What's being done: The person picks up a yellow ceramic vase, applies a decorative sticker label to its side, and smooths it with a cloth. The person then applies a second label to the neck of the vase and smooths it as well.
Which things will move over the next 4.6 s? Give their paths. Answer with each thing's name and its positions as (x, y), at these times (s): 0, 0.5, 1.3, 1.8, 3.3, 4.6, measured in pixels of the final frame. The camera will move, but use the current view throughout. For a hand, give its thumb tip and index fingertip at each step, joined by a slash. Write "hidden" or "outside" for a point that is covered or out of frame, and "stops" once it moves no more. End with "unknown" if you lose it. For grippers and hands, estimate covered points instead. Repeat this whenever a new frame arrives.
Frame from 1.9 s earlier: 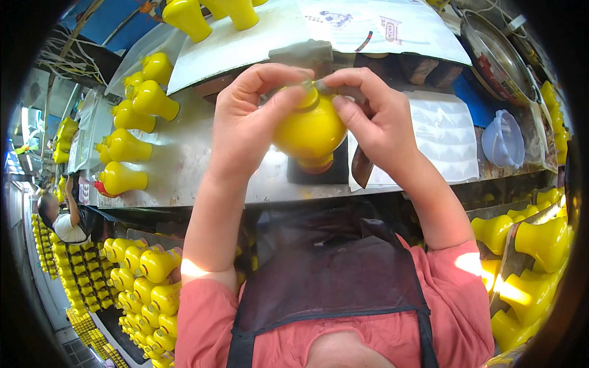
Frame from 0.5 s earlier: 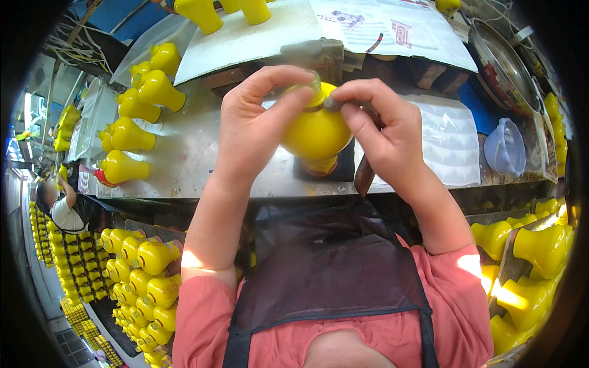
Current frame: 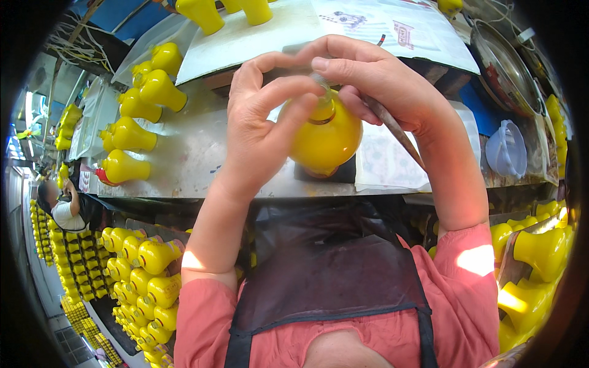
yellow ceramic vase with decals: (325, 136) (317, 136) (184, 256) (193, 330) (172, 338) (172, 338)
yellow ceramic vase: (162, 90) (162, 90) (162, 90) (162, 90) (162, 90) (306, 131)
flat brown scraper: (394, 131) (362, 171) (346, 99) hidden hidden hidden
left hand: (309, 102)/(315, 92) (334, 71)/(323, 76) (180, 253)/(175, 259) (180, 340)/(184, 343) (120, 178)/(105, 176) (297, 60)/(281, 50)
right hand: (320, 63)/(305, 66) (345, 144)/(336, 134) (302, 45)/(294, 74) (236, 81)/(243, 97) (297, 126)/(300, 147) (346, 105)/(342, 82)

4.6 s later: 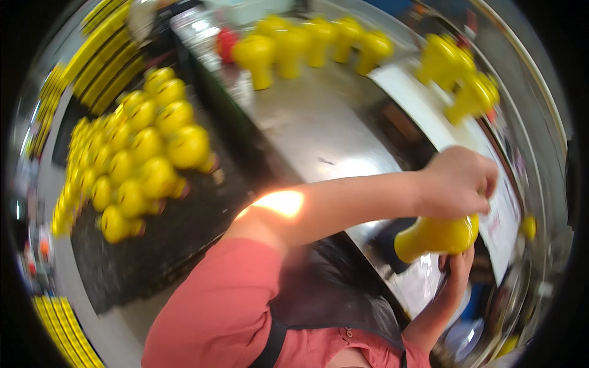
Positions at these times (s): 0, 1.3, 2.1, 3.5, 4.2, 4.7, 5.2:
yellow ceramic vase: (439, 235) (429, 208) (418, 202) (409, 217) (432, 210) (436, 205) (436, 205)
red patterned decal strip: hidden (509, 204) (509, 204) (500, 188) (517, 209) (462, 250) (430, 258)
flat brown scraper: hidden (399, 264) (445, 285) (499, 214) (509, 252) (444, 292) (419, 310)
left hand: (483, 211)/(482, 195) (429, 222)/(434, 186) (411, 229)/(416, 189) (403, 251)/(407, 201) (423, 246)/(450, 222) (459, 232)/(462, 240) (433, 245)/(435, 234)
right hand: (451, 237)/(454, 219) (418, 238)/(441, 229) (468, 259)/(467, 256) (502, 194)/(504, 194) (523, 220)/(519, 219) (451, 264)/(467, 254) (417, 274)/(417, 268)

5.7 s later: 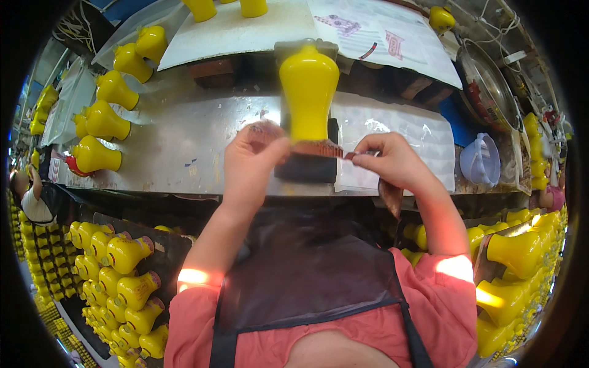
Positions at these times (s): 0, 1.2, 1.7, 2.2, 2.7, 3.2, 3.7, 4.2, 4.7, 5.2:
red patterned decal strip: (311, 147) (324, 131) (317, 136) (309, 131) (314, 131) (313, 130) (312, 135) stops
flat brown scraper: (391, 195) (383, 173) (361, 164) (338, 168) (343, 165) (342, 182) (352, 179) (342, 183) stops
left hand: (286, 139)/(280, 132) (310, 125)/(283, 99) (302, 134)/(282, 109) (306, 146)/(283, 111) (305, 144)/(287, 109) (302, 133)/(291, 104) (285, 137)/(283, 113) (303, 135)/(290, 109) stops
right hand: (355, 159)/(357, 158) (353, 133)/(359, 145) (351, 126)/(358, 116) (318, 128)/(341, 88) (320, 120)/(339, 94) (319, 140)/(338, 102) (335, 133)/(337, 106) (319, 135)/(336, 102) stops

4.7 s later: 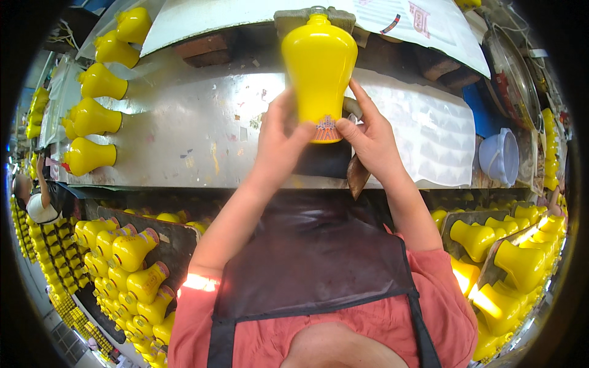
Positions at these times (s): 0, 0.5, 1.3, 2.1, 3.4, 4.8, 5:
flat brown scraper: (357, 175) (356, 175) (346, 120) (337, 128) hidden (354, 135) (344, 131)
left hand: (310, 125)/(292, 91) (312, 125)/(292, 92) (313, 123)/(293, 86) (310, 123)/(296, 86) (308, 158)/(304, 123) stops
right hand: (335, 123)/(348, 84) (333, 123)/(349, 85) (353, 124)/(349, 105) (345, 128)/(340, 110) (340, 152)/(326, 121) (365, 128)/(358, 114) (349, 143)/(334, 136)

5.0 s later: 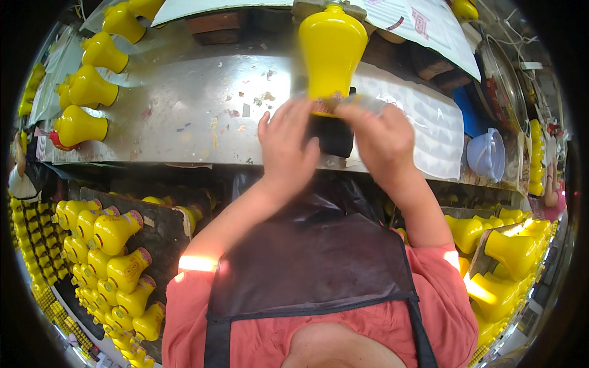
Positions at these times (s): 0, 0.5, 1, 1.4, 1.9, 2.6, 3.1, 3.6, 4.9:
red patterned decal strip: (327, 105) (330, 106) (329, 101) (331, 100) (340, 104) (325, 107) stops
flat brown scraper: (352, 109) (341, 154) (341, 151) (344, 152) (360, 152) (364, 146) (356, 148) (358, 145) (347, 167)
left hand: (310, 139)/(308, 100) (315, 142)/(309, 100) (318, 132)/(303, 92) (320, 124)/(309, 91) (334, 116)/(329, 68) (326, 115)/(310, 64) (320, 104)/(302, 58) (331, 108)/(299, 61) (331, 113)/(324, 68)
right hand: (354, 121)/(343, 111) (326, 119)/(356, 65) (328, 112)/(360, 64) (329, 111)/(363, 65) (337, 114)/(357, 67) (347, 102)/(350, 83) (334, 109)/(343, 86) (342, 104)/(345, 88) (354, 126)/(340, 95)

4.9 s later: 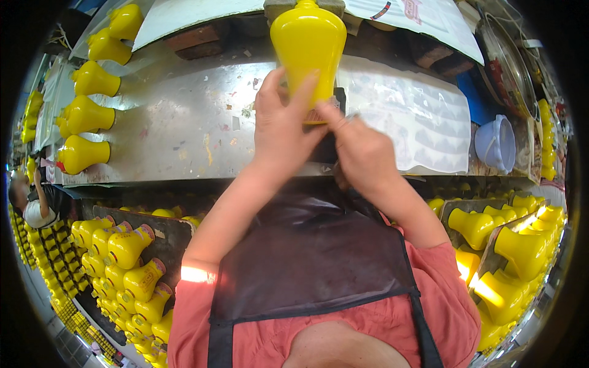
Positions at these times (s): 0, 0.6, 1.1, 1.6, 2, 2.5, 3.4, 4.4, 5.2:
flat brown scraper: (341, 175) (343, 186) (342, 190) (353, 156) (350, 154) (347, 158) (349, 97) (339, 92) (341, 98)
left hand: (321, 118)/(306, 72) (310, 108)/(285, 70) (313, 119)/(298, 74) (297, 98)/(281, 60) (299, 104)/(280, 60) (303, 107)/(282, 64) (316, 115)/(280, 67) (316, 121)/(283, 75) (316, 125)/(284, 69)
right hand: (346, 129)/(326, 99) (347, 147)/(336, 101) (348, 145)/(335, 106) (327, 105)/(323, 81) (324, 104)/(323, 80) (323, 106)/(323, 81) (350, 95)/(344, 82) (343, 100)/(335, 76) (340, 103)/(338, 81)

